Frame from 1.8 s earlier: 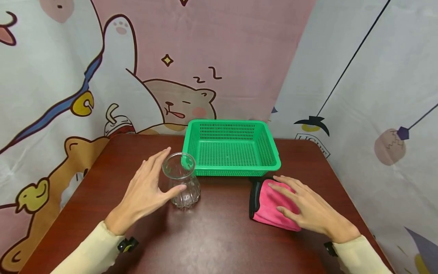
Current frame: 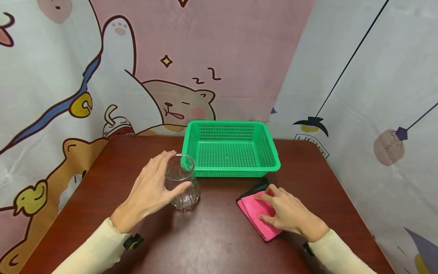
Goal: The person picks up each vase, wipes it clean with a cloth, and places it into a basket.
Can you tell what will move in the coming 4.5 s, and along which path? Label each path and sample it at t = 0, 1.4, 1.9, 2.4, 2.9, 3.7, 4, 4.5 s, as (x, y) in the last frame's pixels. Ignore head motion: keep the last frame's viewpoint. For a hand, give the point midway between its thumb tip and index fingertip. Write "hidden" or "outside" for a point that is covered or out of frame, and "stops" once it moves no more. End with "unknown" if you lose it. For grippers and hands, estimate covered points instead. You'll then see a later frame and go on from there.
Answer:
pink cloth with black edging: (263, 211) (262, 208) (261, 208) (262, 208) (262, 208) (259, 206) (258, 205) (255, 203)
right hand: (263, 209) (255, 205) (254, 211) (253, 211) (253, 210) (252, 203) (253, 201) (252, 199)

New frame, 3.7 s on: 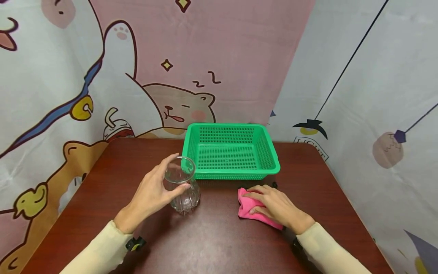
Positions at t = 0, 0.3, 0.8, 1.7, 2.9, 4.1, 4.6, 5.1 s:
pink cloth with black edging: (259, 208) (258, 207) (255, 205) (240, 196) (214, 186) (203, 190) (200, 194) (203, 199)
right hand: (252, 205) (253, 203) (252, 201) (242, 188) (214, 176) (205, 178) (200, 183) (203, 189)

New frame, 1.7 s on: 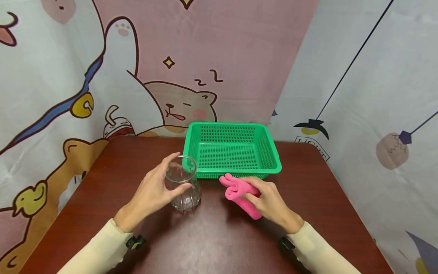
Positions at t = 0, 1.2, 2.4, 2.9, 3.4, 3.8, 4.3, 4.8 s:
pink cloth with black edging: (242, 196) (216, 186) (205, 189) (202, 193) (205, 199) (211, 207) stops
right hand: (244, 188) (216, 175) (206, 177) (202, 183) (204, 188) (207, 197) (210, 203) (209, 200)

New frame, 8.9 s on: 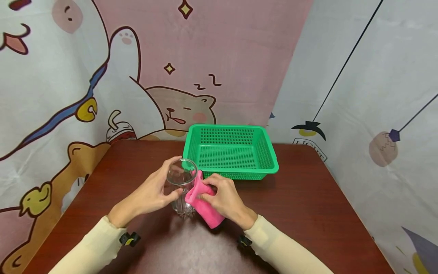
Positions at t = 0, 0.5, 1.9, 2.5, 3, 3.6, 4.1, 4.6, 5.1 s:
pink cloth with black edging: (205, 202) (207, 206) (213, 213) (213, 212) (212, 210) (208, 206) (205, 202) (206, 196) (207, 194)
right hand: (203, 191) (204, 195) (208, 204) (207, 202) (207, 198) (204, 192) (202, 189) (205, 182) (206, 181)

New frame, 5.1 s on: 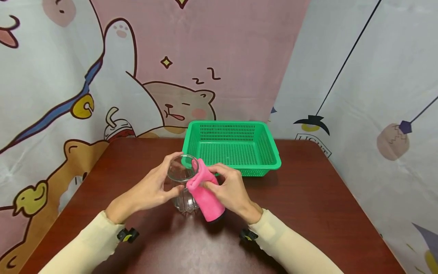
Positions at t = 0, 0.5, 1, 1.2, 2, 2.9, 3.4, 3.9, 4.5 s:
pink cloth with black edging: (206, 192) (205, 194) (206, 196) (208, 197) (214, 205) (216, 209) (216, 208) (215, 206) (211, 200)
right hand: (205, 178) (203, 181) (204, 186) (205, 187) (209, 196) (209, 199) (208, 197) (208, 193) (206, 187)

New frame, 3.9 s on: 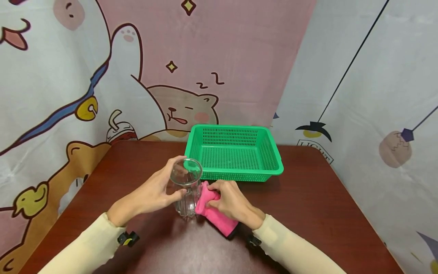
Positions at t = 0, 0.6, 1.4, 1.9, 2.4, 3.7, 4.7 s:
pink cloth with black edging: (217, 210) (214, 204) (210, 199) (210, 195) (209, 195) (209, 199) (213, 204)
right hand: (210, 197) (209, 190) (206, 183) (207, 179) (207, 180) (206, 187) (209, 195)

